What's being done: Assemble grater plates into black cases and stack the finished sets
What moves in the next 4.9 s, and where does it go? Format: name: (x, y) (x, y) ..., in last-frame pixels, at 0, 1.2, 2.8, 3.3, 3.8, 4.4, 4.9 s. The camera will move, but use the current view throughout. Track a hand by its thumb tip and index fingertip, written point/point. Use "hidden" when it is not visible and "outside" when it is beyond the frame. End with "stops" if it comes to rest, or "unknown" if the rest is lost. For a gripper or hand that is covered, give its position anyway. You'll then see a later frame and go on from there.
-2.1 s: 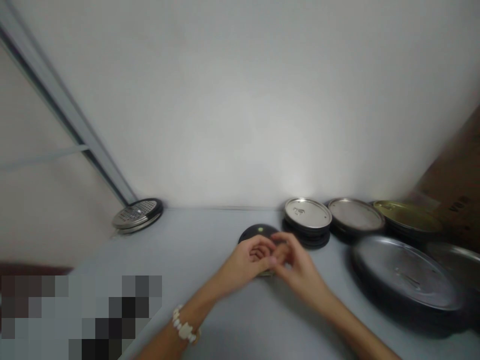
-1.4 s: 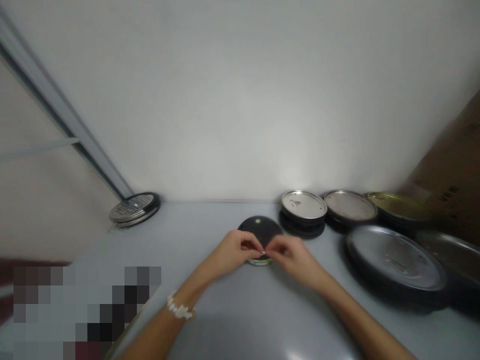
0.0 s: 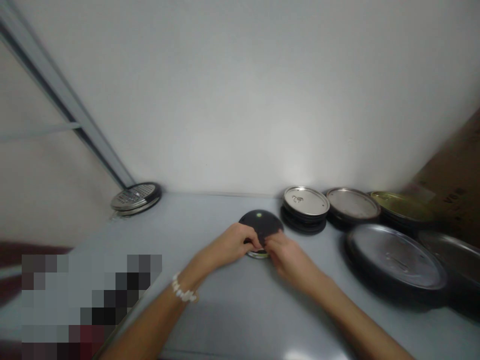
assembled grater set in black case: (260, 231) (261, 227) hidden (133, 188) stops
plain silver round plate: (306, 200) (306, 200) (306, 200) (306, 200) (308, 198) (300, 202) (275, 216)
round black case: hidden hidden hidden hidden (308, 213) (304, 219) (276, 239)
left hand: (256, 247)/(262, 252) (267, 253)/(269, 241) unknown
right hand: (272, 251)/(264, 258) (272, 246)/(266, 248) (267, 254)/(260, 259) (270, 248)/(264, 252) (274, 239)/(268, 240) (308, 211)/(315, 202) (265, 243)/(287, 207)

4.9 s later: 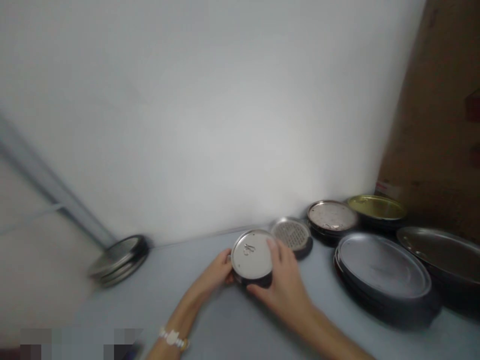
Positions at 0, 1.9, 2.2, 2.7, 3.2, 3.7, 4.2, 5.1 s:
plain silver round plate: (253, 254) (290, 254) (297, 260) (301, 284) (302, 303) stops
purple perforated disc: hidden (250, 313) (286, 355) (252, 314) (242, 304) stops
perforated steel grater plate: hidden (213, 326) (249, 356) (227, 323) (216, 311) stops
round black case: (252, 282) (218, 273) (218, 273) (218, 273) (215, 253) (212, 237) (184, 260) (189, 262)
pale gold round plate: hidden hidden (222, 255) (222, 255) (222, 255) (222, 255) (218, 255) (271, 232)
left hand: (242, 259)/(244, 258) (232, 275)/(241, 273) (260, 299)/(266, 277) (233, 279)/(239, 281) (231, 268)/(233, 257) (220, 260)/(224, 255) (195, 274)/(199, 268) (235, 284)/(236, 274)
right hand: (254, 285)/(267, 239) (311, 244)/(303, 231) (316, 244)/(304, 231) (305, 251)/(295, 249) (293, 263)/(286, 265) (287, 264)/(279, 267) (253, 260)/(245, 258) (295, 246)/(288, 247)

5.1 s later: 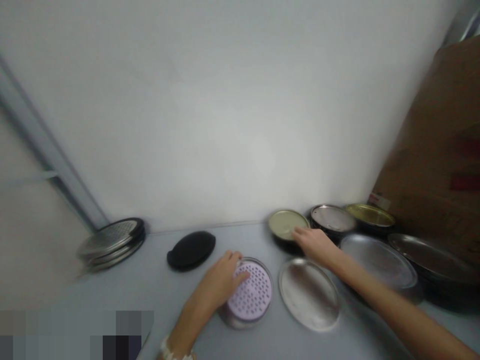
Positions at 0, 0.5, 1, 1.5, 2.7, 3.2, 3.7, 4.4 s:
plain silver round plate: (309, 294) (309, 294) (309, 294) (309, 294) (295, 294) (283, 293) stops
purple perforated disc: (250, 290) (249, 287) (243, 263) (257, 261) (292, 228) (282, 244) stops
pale gold round plate: (289, 224) (303, 223) stops
left hand: (246, 272)/(245, 263) (248, 271)/(246, 265) (240, 248)/(236, 244) (254, 256)/(247, 243) (276, 286)/(275, 292) (277, 315)/(285, 312) (276, 316)/(288, 315) (287, 316)/(292, 313)
right hand: (302, 240)/(295, 241) (299, 249)/(299, 251) (264, 268)/(259, 254) (262, 289)/(264, 243) (286, 243)/(299, 213) (280, 268)/(289, 226) stops

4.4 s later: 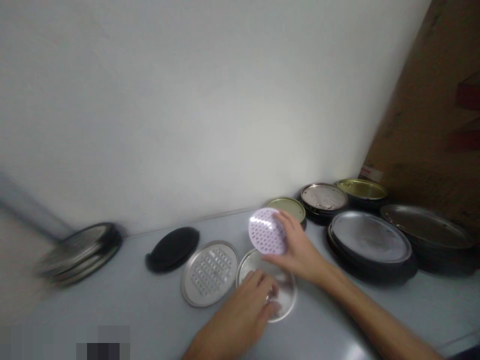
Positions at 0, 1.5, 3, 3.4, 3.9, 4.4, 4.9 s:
purple perforated disc: (268, 232) (271, 231) (278, 223) (274, 229) (254, 275) (269, 284) (268, 283)
small metal wire clip: hidden (258, 293) (243, 247) hidden hidden hidden hidden
left hand: (274, 310)/(280, 305) (259, 286)/(265, 288) (245, 250)/(244, 243) (229, 244)/(222, 260) (239, 257)/(237, 271) (245, 266)/(239, 280) (259, 282)/(255, 270)
right hand: (265, 257)/(273, 213) (271, 252)/(277, 213) (274, 242)/(285, 205) (272, 251)/(279, 210) (278, 328)/(258, 250) (294, 320)/(267, 244) (297, 325)/(266, 255)

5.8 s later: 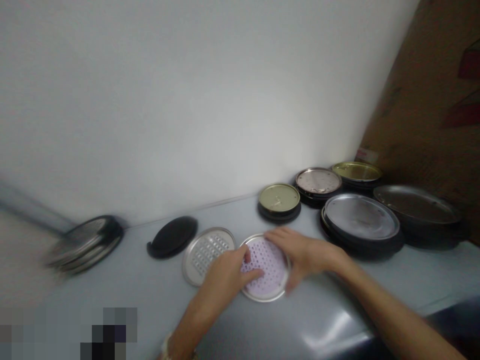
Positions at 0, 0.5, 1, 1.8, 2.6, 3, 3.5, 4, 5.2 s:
plain silver round plate: (265, 268) (262, 268) (261, 268) (260, 263) (247, 260) (248, 258) (249, 258) (249, 252) (247, 251)
perforated steel grater plate: (210, 256) (210, 256) (213, 252) (212, 230) (246, 247) (248, 251) (249, 253) (249, 245) (248, 246)
round black case: (173, 237) (173, 237) (173, 237) (173, 237) (173, 237) (173, 237) (173, 237) (173, 237) (232, 247)
left hand: (259, 273)/(249, 264) (240, 242)/(240, 252) (223, 248)/(216, 256) (216, 239)/(214, 245) (216, 241)/(220, 252) (219, 246)/(220, 255) (229, 241)/(223, 252) (220, 233)/(220, 245) (217, 237)/(215, 246)
right hand: (289, 299)/(262, 239) (288, 300)/(263, 237) (283, 299)/(262, 237) (275, 299)/(259, 236) (263, 287)/(257, 229) (266, 284)/(261, 240) (258, 263)/(262, 243) (259, 233)/(265, 229) (253, 264)/(259, 222)

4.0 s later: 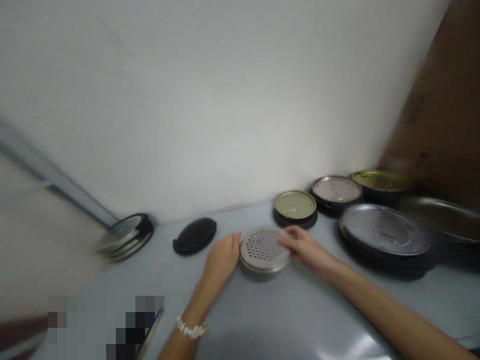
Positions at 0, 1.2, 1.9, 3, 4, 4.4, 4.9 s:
plain silver round plate: (265, 254) (264, 253) (263, 254) (264, 256) (259, 254) (254, 248) (254, 248)
perforated steel grater plate: (265, 248) (263, 248) (262, 251) (263, 253) (258, 251) (253, 242) (253, 242)
round black case: (195, 236) (248, 249) (252, 250) (259, 253) (254, 251) (250, 244) (250, 244)
left hand: (237, 234)/(237, 245) (235, 237)/(232, 246) (236, 236)/(235, 244) (242, 236)/(242, 245) (224, 234)/(230, 225) (260, 239)/(268, 241) (260, 233)/(270, 239)
right hand: (276, 237)/(281, 234) (269, 266)/(275, 227) (274, 287)/(270, 231) (273, 293)/(265, 235) (268, 283)/(265, 230) (258, 260)/(264, 259) (256, 270)/(260, 257)

